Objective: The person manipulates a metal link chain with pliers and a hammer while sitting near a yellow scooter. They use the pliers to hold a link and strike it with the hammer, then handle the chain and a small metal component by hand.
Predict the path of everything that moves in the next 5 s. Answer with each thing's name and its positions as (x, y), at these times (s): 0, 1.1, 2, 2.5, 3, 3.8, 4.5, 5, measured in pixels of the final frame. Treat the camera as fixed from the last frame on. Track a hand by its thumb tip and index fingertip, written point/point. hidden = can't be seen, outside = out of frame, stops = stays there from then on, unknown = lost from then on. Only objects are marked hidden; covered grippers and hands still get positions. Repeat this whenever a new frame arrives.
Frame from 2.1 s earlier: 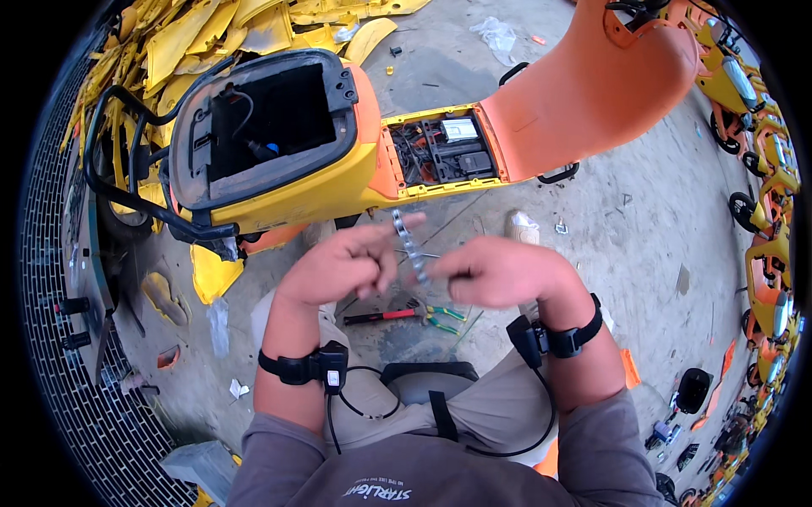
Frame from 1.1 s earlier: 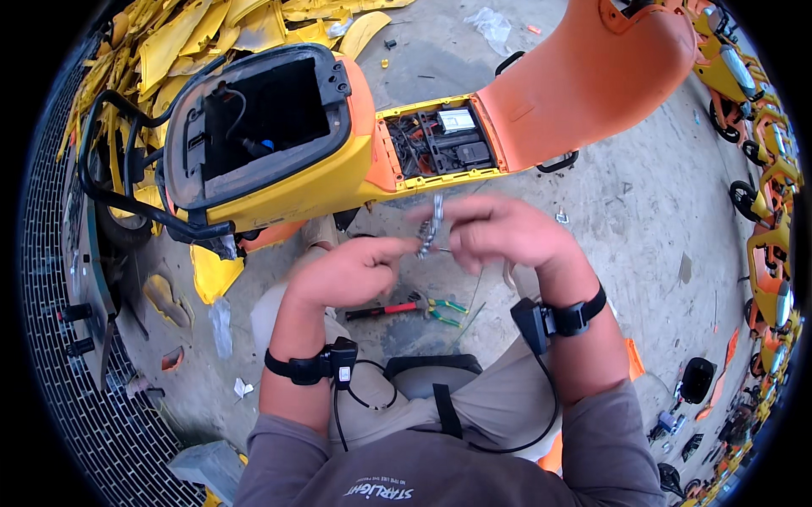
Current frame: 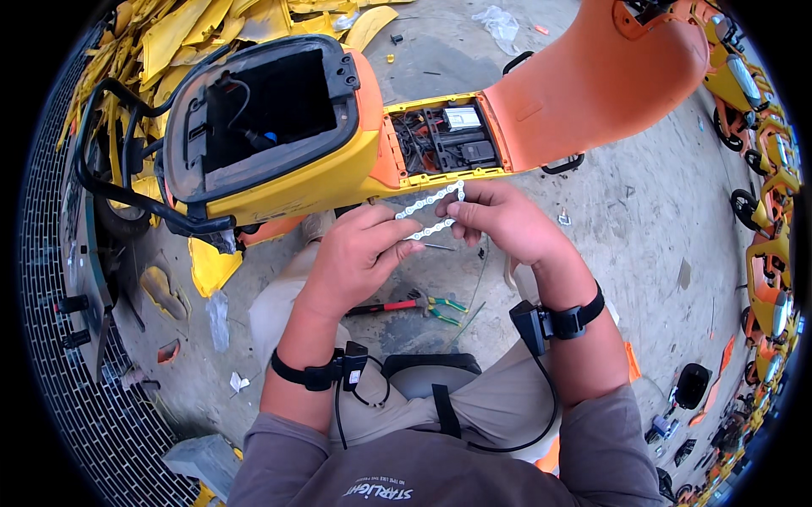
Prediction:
silver metal link chain loop: (430, 212) (406, 220) (463, 170) (372, 208) (366, 201) (392, 200) (411, 199) (393, 188)
left hand: (419, 252)/(414, 229) (377, 188)/(395, 180) (419, 202)/(421, 177) (335, 172)/(387, 145) (346, 164)/(385, 143) (400, 189)/(424, 169) (417, 209)/(408, 202) (418, 199)/(377, 149)
right hand: (449, 209)/(439, 214) (429, 243)/(417, 250) (480, 138)/(453, 139) (357, 285)/(365, 210) (364, 256)/(389, 191) (410, 158)/(425, 146) (440, 156)/(437, 157) (458, 147)/(462, 140)

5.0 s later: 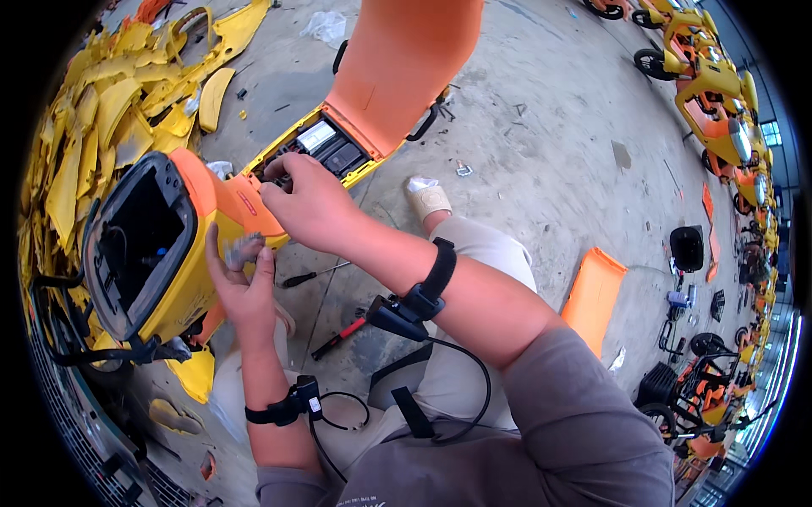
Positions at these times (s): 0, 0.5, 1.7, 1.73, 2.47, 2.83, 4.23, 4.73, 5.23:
silver metal link chain loop: (244, 251) (273, 254) (249, 278) (255, 269) (265, 271) (286, 264) (263, 264) (277, 261) (250, 249)
left hand: (265, 249)/(217, 227) (295, 257)/(270, 246) (267, 261)/(217, 251) (267, 259)/(218, 249) (284, 265)/(240, 252) (300, 267)/(251, 250) (246, 256)/(248, 233) (257, 261)/(254, 247) (257, 255)/(269, 240)
right hand: (268, 188)/(280, 174) (270, 204)/(277, 189) (290, 175)/(292, 164) (291, 174)/(293, 163) (286, 177)/(288, 166) (282, 179)/(283, 169) (259, 244)/(272, 257) (258, 248)/(255, 268) (245, 237)/(259, 264)

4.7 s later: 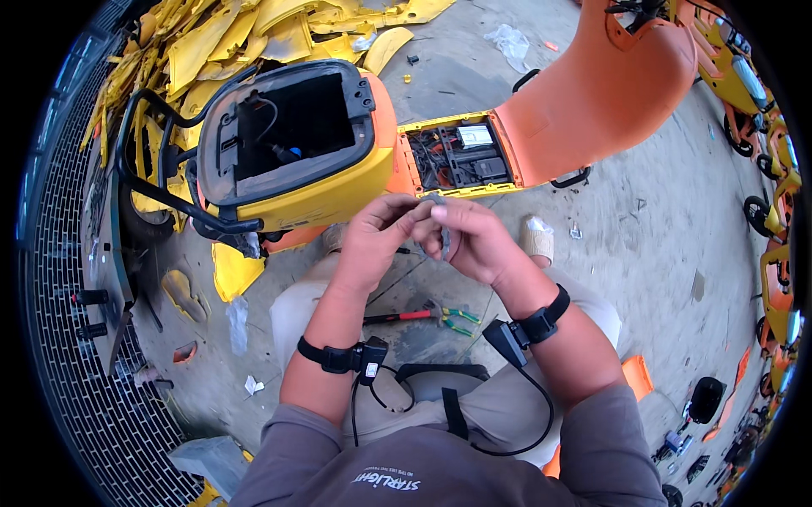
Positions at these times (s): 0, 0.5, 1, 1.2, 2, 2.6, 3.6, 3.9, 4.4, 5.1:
silver metal link chain loop: (440, 226) (447, 204) (457, 203) (450, 220) (456, 225) (446, 238) (418, 317) (431, 288) (414, 273) (381, 299)
left hand: (415, 214)/(415, 201) (417, 209)/(433, 203) (418, 214)/(427, 206) (430, 222)/(441, 207) (432, 229)/(444, 221) (412, 213)/(426, 205) (418, 233)/(484, 220) (361, 196)/(413, 182) (242, 225)/(251, 209) (241, 233)/(247, 221)
right hand: (441, 206)/(423, 220) (452, 191)/(444, 221) (454, 209)/(478, 236) (457, 212)/(475, 250) (438, 225)/(461, 268) (412, 263)/(450, 274) (397, 345)/(440, 327) (411, 322)/(452, 307) (400, 284)/(424, 284) (367, 301)/(382, 301)

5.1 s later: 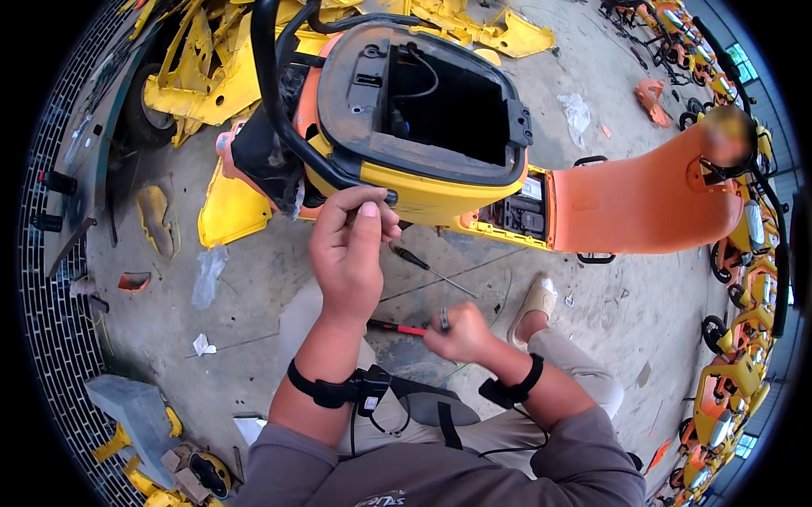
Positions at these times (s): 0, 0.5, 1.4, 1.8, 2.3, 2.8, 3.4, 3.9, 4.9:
silver metal link chain loop: (444, 319) (434, 286) (515, 304) (527, 308) (537, 335) (529, 334) (532, 315) (553, 280) (558, 268)
left hand: (372, 207)/(383, 195) (350, 211)/(363, 198) (514, 340)/(534, 285) (521, 333)/(539, 294) (528, 372)/(567, 305) (522, 378)/(555, 313) (534, 357)/(556, 294) (542, 304)/(542, 280) (536, 269)/(539, 262)
right hand: (430, 318)/(443, 322) (418, 303)/(429, 306) (483, 325)/(477, 309) (505, 336)/(500, 328) (515, 347)/(510, 331) (508, 355)/(501, 327) (526, 345)/(525, 327) (569, 278)/(557, 275) (590, 256)/(570, 252)

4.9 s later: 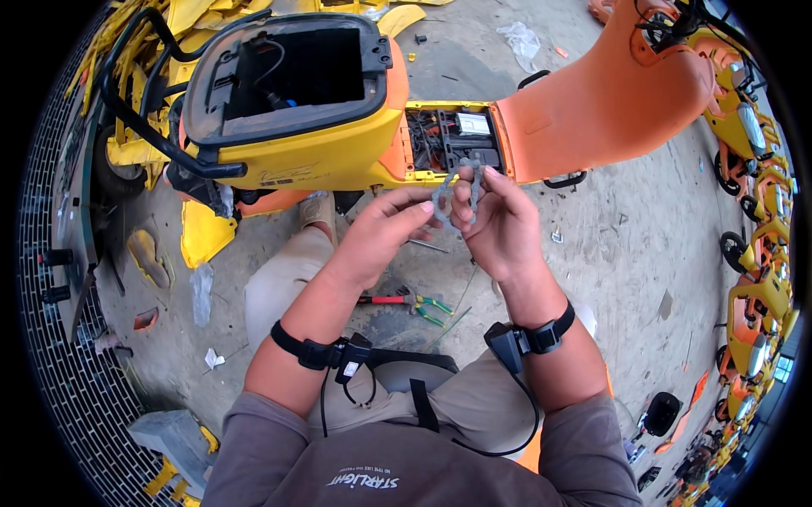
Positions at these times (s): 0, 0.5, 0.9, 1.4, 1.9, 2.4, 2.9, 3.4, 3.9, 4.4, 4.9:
silver metal link chain loop: (457, 196) (440, 201) (433, 203) (455, 88) outside (398, 151) (421, 164) (414, 190) (410, 210) (384, 225) (384, 227)
left hand: (427, 204)/(441, 196) (415, 190)/(426, 187) (405, 178)/(420, 178) (413, 206)/(400, 178) (394, 179)/(387, 159) (392, 169)/(385, 154) (409, 170)/(405, 163) (406, 171)/(411, 175) (408, 195)/(376, 169) (382, 227)/(364, 207) (383, 232)/(370, 208)
right hand: (491, 170)/(464, 173) (466, 185)/(443, 178) (458, 188)/(446, 187) (465, 228)/(478, 223) (517, 146)/(480, 141) (412, 154)/(405, 145) (430, 178)/(435, 166) (453, 194)/(453, 187) (536, 241)/(535, 245) (548, 241)/(557, 243) (548, 241)/(552, 246)

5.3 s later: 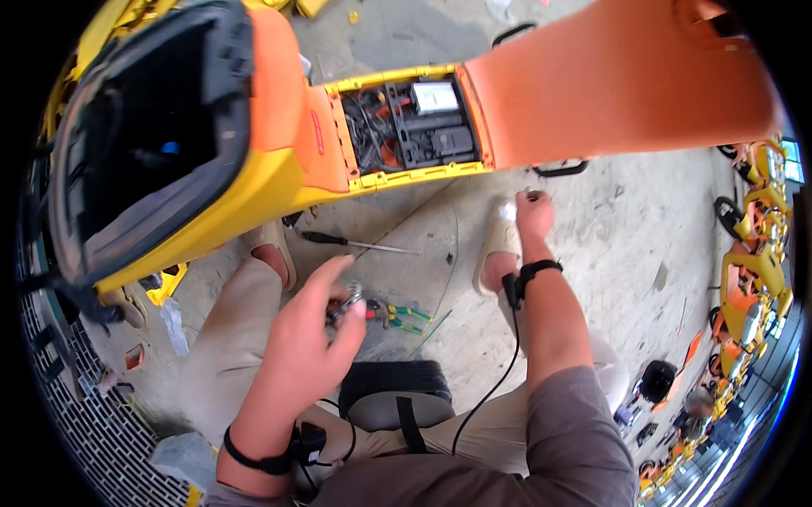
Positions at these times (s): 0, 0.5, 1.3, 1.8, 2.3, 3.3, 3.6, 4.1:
silver metal link chain loop: (350, 300) (429, 322) (346, 225) (387, 255) (379, 251) (372, 260) (365, 267) (373, 324)
small metal component: (532, 194) (480, 483) outside outside outside outside outside hidden
left hand: (358, 308)/(347, 263) (421, 283)/(442, 288) (338, 243)/(334, 205) (369, 263)/(378, 228) (364, 257)/(379, 222) (338, 258)/(359, 238) (328, 255)/(349, 239) (332, 276)/(362, 281)
right hand: (523, 194)/(531, 197) (490, 247)/(490, 226) (374, 215)/(370, 178) (404, 245)/(401, 204) (399, 258)/(400, 218) (394, 243)/(378, 214) (383, 257)/(366, 229) (395, 364)/(349, 351)

